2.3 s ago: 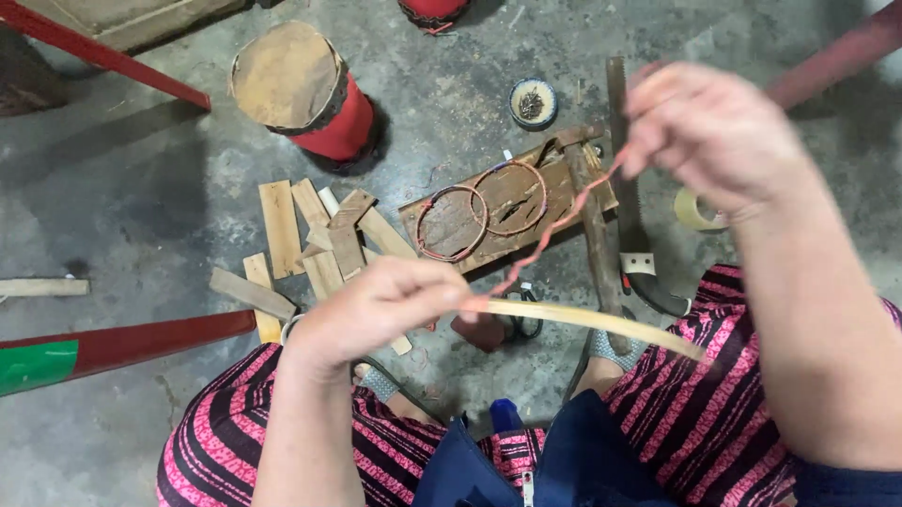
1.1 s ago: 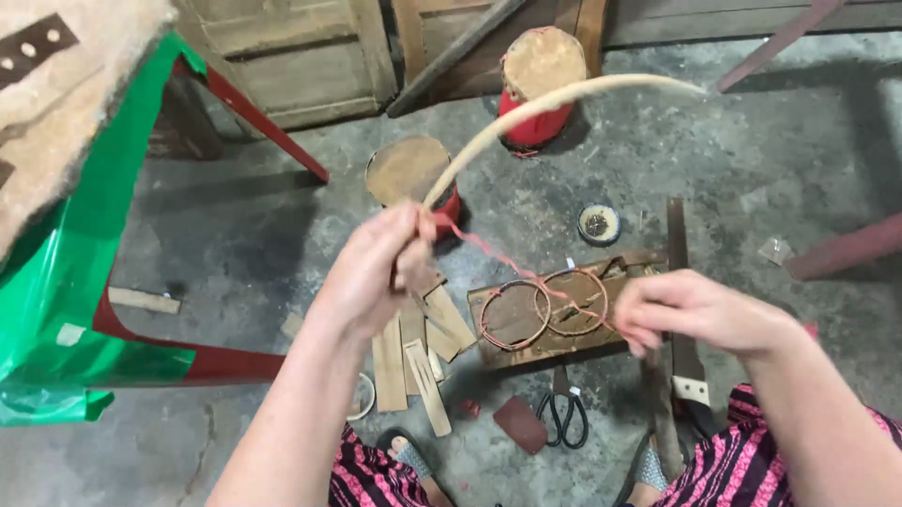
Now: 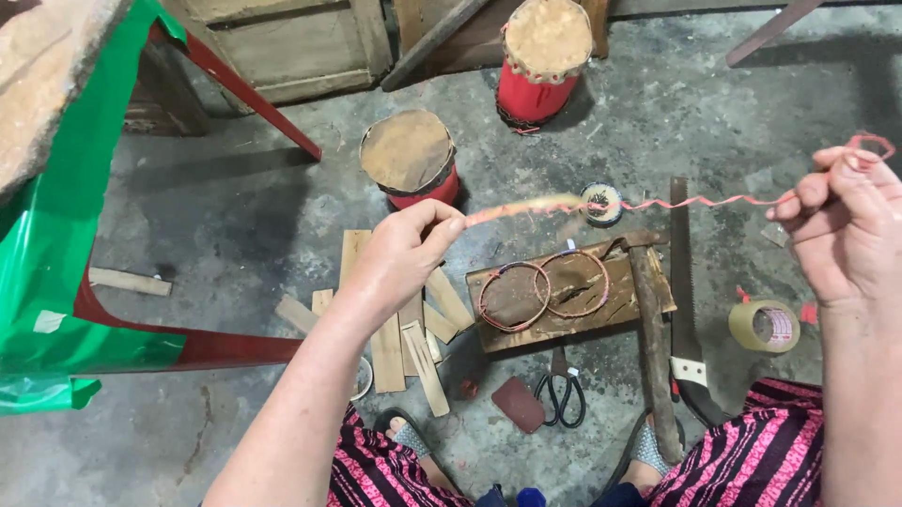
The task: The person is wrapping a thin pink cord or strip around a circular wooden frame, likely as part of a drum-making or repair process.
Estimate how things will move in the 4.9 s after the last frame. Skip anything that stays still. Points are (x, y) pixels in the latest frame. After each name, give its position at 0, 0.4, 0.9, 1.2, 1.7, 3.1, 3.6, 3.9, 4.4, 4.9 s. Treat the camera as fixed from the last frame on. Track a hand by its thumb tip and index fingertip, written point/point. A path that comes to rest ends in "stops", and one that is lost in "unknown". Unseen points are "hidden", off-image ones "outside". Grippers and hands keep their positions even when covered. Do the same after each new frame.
curved bamboo strip: (521, 207) (536, 165) (657, 181) (645, 187) (535, 152) (181, 96) (159, 81) (260, 97) (471, 129) (606, 237)
thin pink cord: (691, 201) (556, 224) (580, 238) (579, 267) (569, 241) (396, 221) (381, 221) (393, 220) (460, 199) (562, 257)
left hand: (459, 219)/(462, 234) (470, 215)/(465, 221) (556, 255)/(550, 249) (551, 256)/(542, 251) (477, 197)/(468, 198) (142, 164)/(161, 195) (120, 204)/(139, 200) unknown
right hand: (833, 163)/(821, 162) (691, 281)/(652, 242) (634, 208)/(587, 206) (588, 243)/(573, 259) (593, 268)/(585, 279) (617, 302)/(615, 321) (640, 303)/(636, 313) (658, 300)/(660, 306) (689, 257)/(681, 254) (606, 270)/(601, 241)

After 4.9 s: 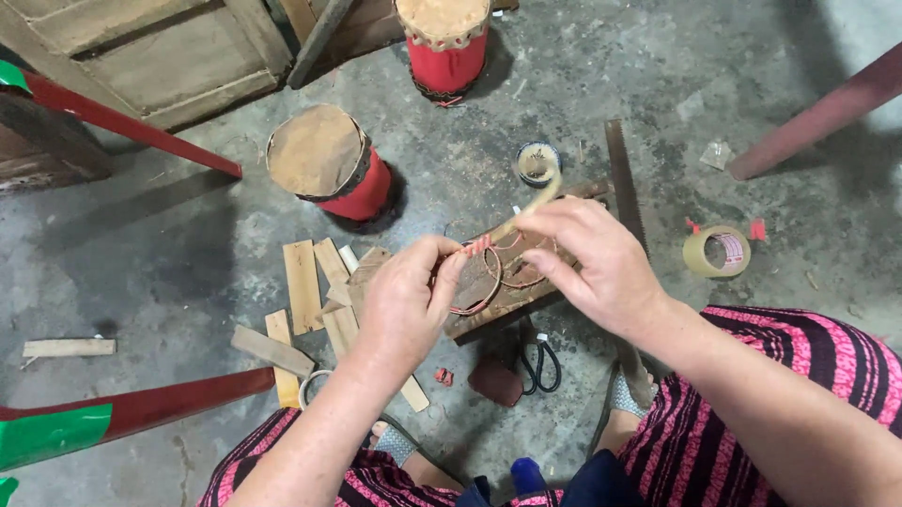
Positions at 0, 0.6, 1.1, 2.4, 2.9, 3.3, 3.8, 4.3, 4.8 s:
curved bamboo strip: (524, 214) (537, 231) (543, 177) (542, 200) (499, 193) (479, 163) (520, 176) (517, 221) (519, 192)
thin pink cord: (482, 245) (498, 256) (540, 247) (525, 236) (524, 239) (533, 233) (535, 223) (546, 217) (526, 222)
left hand: (460, 257)/(461, 255) (466, 259)/(471, 256) (488, 280)/(501, 288) (464, 267)/(465, 260) (461, 268)/(479, 277) (497, 289)/(498, 298) (495, 300)/(496, 297) (467, 275)/(486, 270) (453, 267)/(459, 260)
right hand: (527, 252)/(518, 221) (516, 268)/(517, 262) (544, 233)/(543, 226) (542, 237)/(540, 233) (542, 239)/(539, 234) (551, 226)/(549, 224) (551, 222)/(552, 221) (565, 210)/(566, 210) (555, 218)/(557, 218)

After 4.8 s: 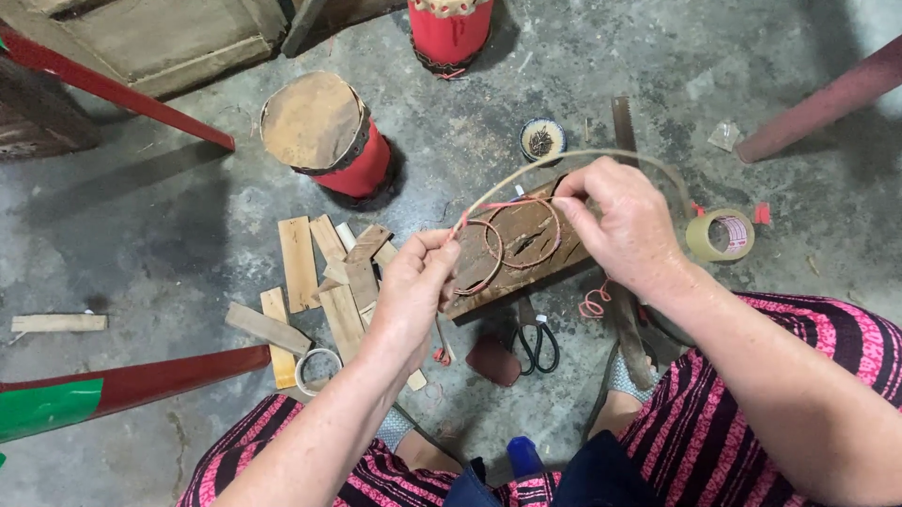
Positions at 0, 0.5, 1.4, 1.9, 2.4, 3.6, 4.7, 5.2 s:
curved bamboo strip: (521, 170) (479, 156) (486, 202) (474, 165) (392, 148) (474, 142) (431, 165) (552, 234)
thin pink cord: (528, 201) (532, 200) (532, 212) (515, 201) (509, 198) (515, 186) (516, 195) (551, 205)
left hand: (452, 247)/(458, 240) (467, 255)/(492, 262) (501, 287)/(506, 300) (429, 233)/(434, 239) (419, 232)/(445, 241) (384, 226)/(420, 239) (407, 227)/(419, 237) (445, 277)/(459, 295)
right hand: (558, 198)/(560, 198) (565, 186)/(567, 187) (564, 188)/(569, 186) (561, 192)/(561, 193) (566, 186)/(569, 187) (574, 163)/(585, 177) (580, 218)/(580, 226) (577, 187)/(578, 186)

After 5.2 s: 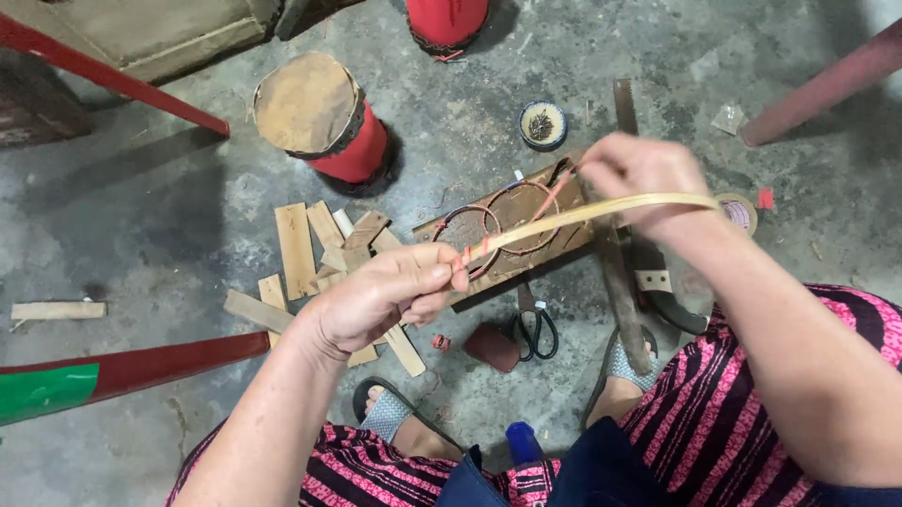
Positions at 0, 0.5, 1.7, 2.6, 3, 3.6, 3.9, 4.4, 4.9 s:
curved bamboo strip: (557, 221) (574, 215) (490, 140) (536, 205) (525, 198) (497, 160) (486, 199) (520, 182) (545, 142)
thin pink cord: (555, 192) (622, 146) (494, 190) (518, 235) (515, 221) (523, 216) (517, 217) (516, 212) (504, 214)
left hand: (447, 265)/(461, 283) (426, 269)/(435, 287) (424, 223)/(422, 216) (478, 257)/(488, 221) (465, 249)/(469, 235) (469, 255)/(489, 281) (466, 252)/(490, 281) (475, 253)/(469, 242) (446, 240)/(470, 250)
right hand: (582, 173)/(583, 173) (736, 52)/(743, 75) (561, 242)/(565, 213) (525, 236)/(524, 236) (531, 215)/(524, 226) (539, 204)/(542, 212) (533, 206)/(539, 212) (537, 208)/(541, 216) (531, 217)/(531, 224)

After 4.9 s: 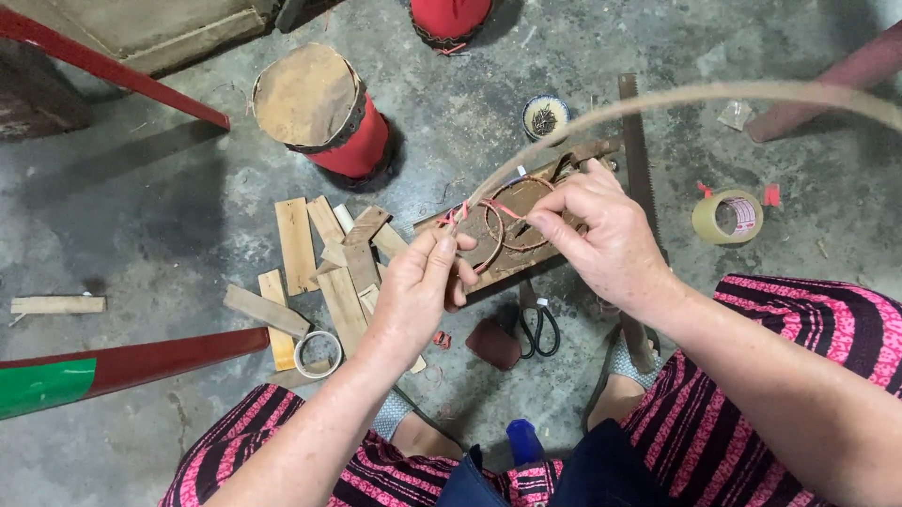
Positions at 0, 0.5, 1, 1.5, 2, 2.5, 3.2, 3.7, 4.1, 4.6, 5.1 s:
curved bamboo strip: (550, 138) (508, 143) (522, 162) (427, 168) (527, 121) (559, 129) (434, 80) (366, 164) (264, 165) (521, 103) (646, 116)
thin pink cord: (507, 211) (519, 209) (503, 204) (441, 238) (472, 241) (496, 199) (438, 121) (532, 111) (629, 119) (413, 177) (592, 240)
left hand: (448, 237)/(472, 247) (464, 251)/(492, 262) (461, 280)/(487, 293) (419, 288)/(441, 277) (475, 279)/(485, 256) (499, 239)/(493, 213) (486, 228)/(493, 194) (434, 217)/(436, 189) (371, 219)/(364, 195) (516, 224)/(506, 185) (577, 248)/(579, 251)
right hand: (535, 214)/(535, 221) (537, 205)/(542, 211) (527, 179)/(535, 176) (480, 226)/(477, 212) (468, 257)/(485, 253) (489, 213)/(487, 188) (513, 233)/(512, 238) (611, 190)/(608, 210) outside (647, 127)/(664, 68) (627, 136)/(606, 141)

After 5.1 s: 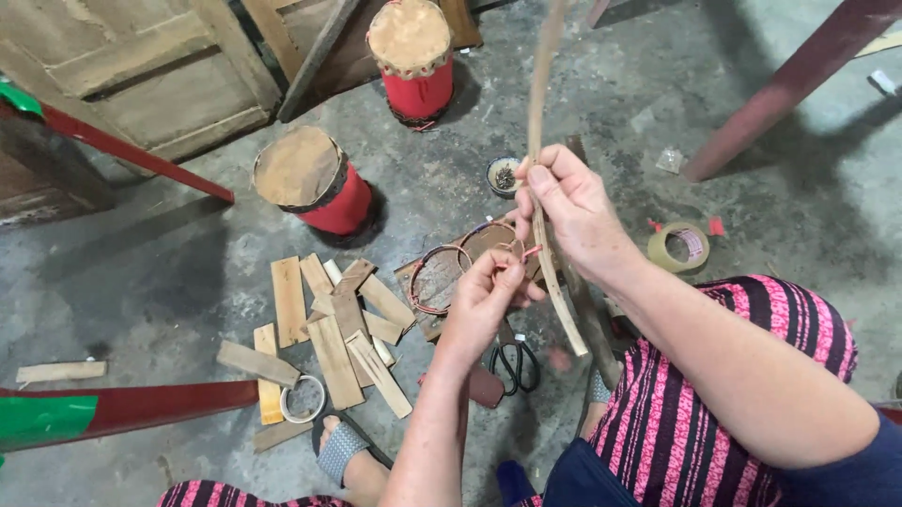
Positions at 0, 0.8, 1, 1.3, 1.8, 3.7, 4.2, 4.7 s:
curved bamboo strip: (534, 148) (583, 125) (623, 161) (741, 174) (769, 254) (680, 215) (835, 209) (697, 178)
thin pink cord: (524, 253) (358, 227) (359, 203) (384, 230) (471, 243) hidden hidden (519, 380)
left hand: (517, 264)/(521, 268) (371, 244)/(379, 250) (381, 244)/(389, 248) (399, 242)/(407, 250) (462, 246)/(481, 267) unknown
right hand: (532, 166)/(518, 172) (583, 147)/(578, 138) (633, 180)/(633, 177) (750, 198)/(757, 198) (523, 236)/(493, 212) (707, 271)/(708, 255) (812, 228)/(817, 224) (710, 127)/(713, 141)

